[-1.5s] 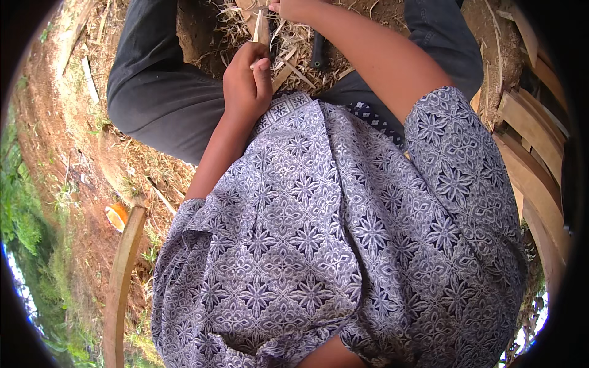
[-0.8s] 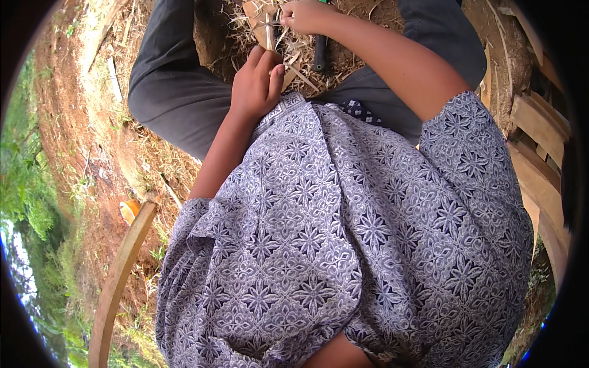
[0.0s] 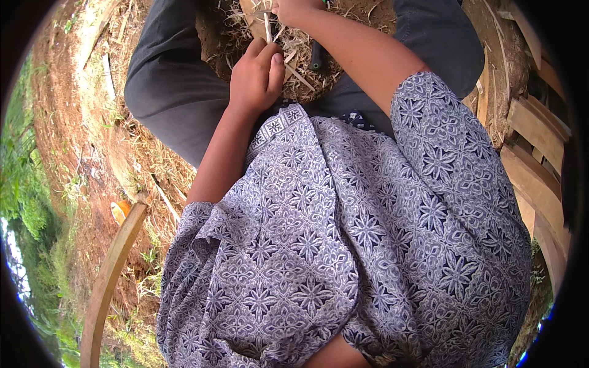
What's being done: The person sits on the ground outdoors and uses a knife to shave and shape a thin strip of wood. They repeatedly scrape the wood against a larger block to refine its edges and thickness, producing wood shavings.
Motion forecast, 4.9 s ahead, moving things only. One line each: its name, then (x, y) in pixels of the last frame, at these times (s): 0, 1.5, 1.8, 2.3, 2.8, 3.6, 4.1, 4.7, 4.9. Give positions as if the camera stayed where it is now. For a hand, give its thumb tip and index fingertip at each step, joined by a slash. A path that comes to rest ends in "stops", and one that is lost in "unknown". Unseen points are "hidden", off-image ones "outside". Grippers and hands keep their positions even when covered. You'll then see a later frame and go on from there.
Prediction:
thin wood strip: (269, 37) (274, 22) (268, 23) (262, 22) (265, 25) (250, 22) (233, 21) (216, 2) outside
small knife: (269, 11) (280, 2) (269, 10) (268, 10) (271, 3) (258, 3) (250, 9) (265, 15) (255, 9)
left hand: (280, 56)/(280, 56) (302, 53)/(292, 43) (302, 55)/(289, 45) (291, 48)/(277, 49) (299, 53)/(279, 54) (269, 42)/(261, 46) (223, 33)/(236, 44) outside outside
right hand: (285, 12)/(286, 8) (284, 3)/(292, 1) (277, 10)/(284, 8) (275, 7)/(284, 6) (277, 4)/(286, 3) (264, 3)/(271, 2) (256, 8)/(261, 5) (284, 24)/(280, 19) (274, 19)/(270, 10)

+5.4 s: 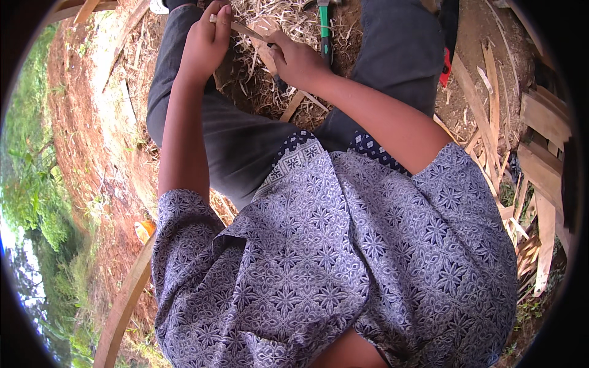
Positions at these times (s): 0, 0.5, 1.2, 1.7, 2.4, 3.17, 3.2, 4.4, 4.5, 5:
thin wood strip: (241, 29) (246, 27) (246, 32) (250, 36) (244, 38) (258, 35) (258, 36) (248, 36) (249, 36) (241, 33)
small knife: (261, 39) (281, 45) (285, 47) (261, 38) (257, 36) (286, 44) (281, 42) (286, 45) (278, 41) (273, 40)
left hand: (228, 7)/(228, 16) (232, 8)/(232, 14) (227, 13)/(231, 21) (232, 18)/(238, 27) (226, 22)/(237, 36) (247, 18)/(251, 30) (247, 18)/(251, 31) (233, 15)/(247, 31) (236, 15)/(247, 31) (230, 25)/(238, 27)
right hand: (275, 53)/(273, 41) (286, 57)/(289, 46) (289, 58)/(289, 47) (272, 52)/(270, 40) (275, 55)/(274, 42) (288, 55)/(289, 44) (286, 54)/(287, 43) (287, 54)/(288, 45) (285, 53)/(286, 43) (282, 55)/(281, 43)

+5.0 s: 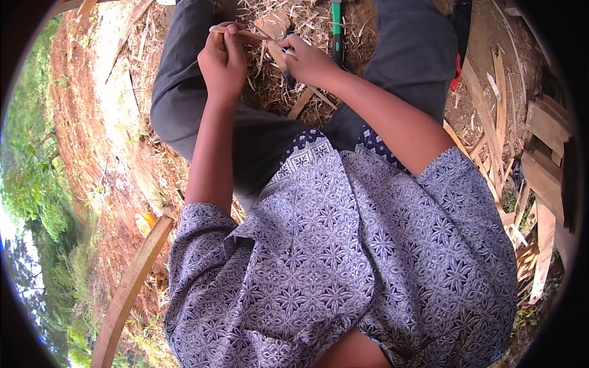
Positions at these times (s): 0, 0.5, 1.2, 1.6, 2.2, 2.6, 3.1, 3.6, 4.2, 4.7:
thin wood strip: (244, 33) (253, 35) (248, 35) (250, 35) (252, 36) (250, 36) (246, 38) (237, 41) (257, 43) (256, 43)
small knife: (275, 41) (269, 38) (272, 40) (287, 46) (275, 43) (285, 46) (265, 41) (260, 39) (288, 44) (275, 46)
left hand: (234, 24)/(241, 27) (241, 29)/(248, 32) (234, 29)/(241, 29) (237, 29)/(244, 30) (243, 29)/(245, 29) (241, 28)/(242, 30) (240, 30)/(240, 35) (232, 32)/(230, 42) (252, 39)/(249, 45) (251, 38)/(247, 44)
right hand: (284, 57)/(283, 45) (285, 54)/(282, 43) (280, 55)/(281, 44) (293, 58)/(292, 47) (280, 55)/(281, 45) (290, 57)/(291, 46) (276, 57)/(276, 44) (271, 52)/(273, 40) (291, 55)/(290, 47) (286, 57)/(283, 47)

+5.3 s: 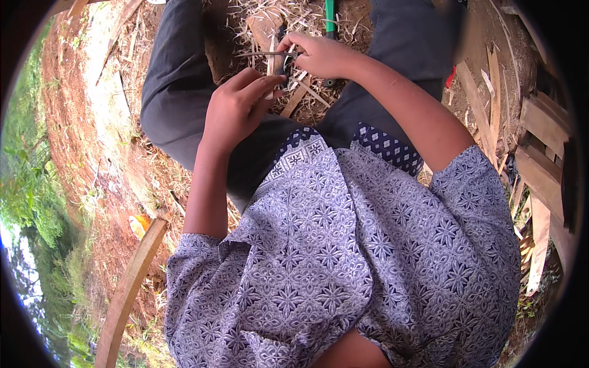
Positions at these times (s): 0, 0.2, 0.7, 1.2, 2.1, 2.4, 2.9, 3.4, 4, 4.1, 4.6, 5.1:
thin wood strip: (271, 65) (275, 53) (288, 64) (289, 60) (287, 62) (284, 65) stops
small knife: (277, 53) (280, 58) (296, 55) (297, 43) (292, 36) (292, 50) (289, 49) (298, 56) (284, 42) (286, 34) (288, 38) (292, 44)
left hand: (276, 97)/(284, 81) (292, 97)/(308, 83) (310, 95)/(305, 87) (318, 92)/(309, 85) (318, 96)/(310, 89) (315, 98)/(303, 92) (321, 100)/(308, 92) (318, 101)/(306, 96) stops
right hand: (298, 61)/(284, 51) (306, 57)/(292, 52) (309, 54)/(313, 49) (308, 42)/(321, 38) (298, 35)/(314, 32) (299, 49)/(317, 42) (298, 47)/(314, 41) (307, 54)/(326, 49) (291, 41)/(308, 38) (294, 35)/(312, 33) (297, 37)/(310, 35) (300, 41)/(314, 39)

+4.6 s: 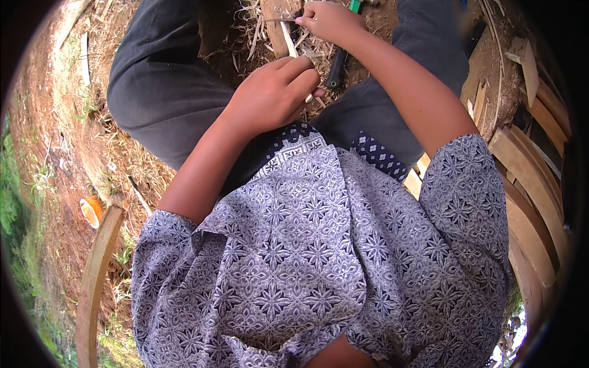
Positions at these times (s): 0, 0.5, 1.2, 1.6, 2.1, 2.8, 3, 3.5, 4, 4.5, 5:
small knife: (289, 19) (292, 26) (297, 18) (299, 41) (287, 15) (285, 18) (296, 35) (281, 23) (294, 34) (286, 14) (288, 25)
left hand: (315, 92)/(306, 85) (316, 92)/(306, 86) (314, 96)/(312, 87) (316, 91)/(309, 83) (321, 96)/(314, 86) (322, 94)/(313, 87) (321, 94)/(312, 87) (319, 93)/(308, 87) (320, 98)/(311, 90) stops
right hand: (299, 21)/(312, 22) (303, 25)/(316, 26) (314, 23)/(325, 28) (311, 44)/(329, 44) (301, 18)/(313, 21) (296, 21)/(308, 25) (306, 38)/(321, 39) (293, 22)/(305, 25) (303, 34)/(318, 35) (298, 20)/(312, 24) (301, 24)/(313, 28)

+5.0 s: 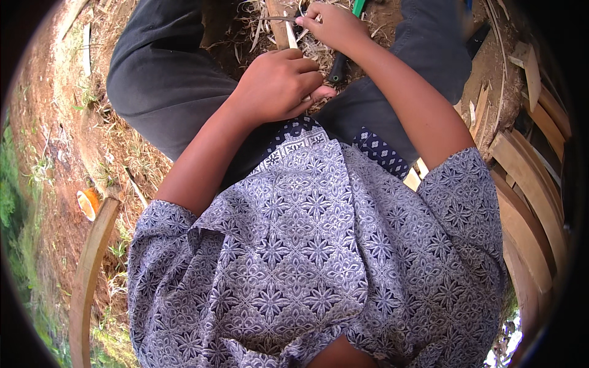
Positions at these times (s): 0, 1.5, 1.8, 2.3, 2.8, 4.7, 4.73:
small knife: (289, 18) (303, 31) (298, 33) (293, 10) (293, 28) (287, 28) (286, 27)
left hand: (325, 93)/(310, 84) (332, 93)/(309, 82) (333, 95)/(309, 84) (341, 91)/(318, 82) (337, 82)/(315, 78) (324, 75)/(298, 75) (323, 75)/(299, 75)
right hand: (302, 18)/(314, 22) (317, 34)/(332, 35) (311, 33)/(323, 35) (307, 17)/(318, 18) (300, 26)/(314, 28) (296, 27)/(314, 28) (294, 26)/(312, 27)

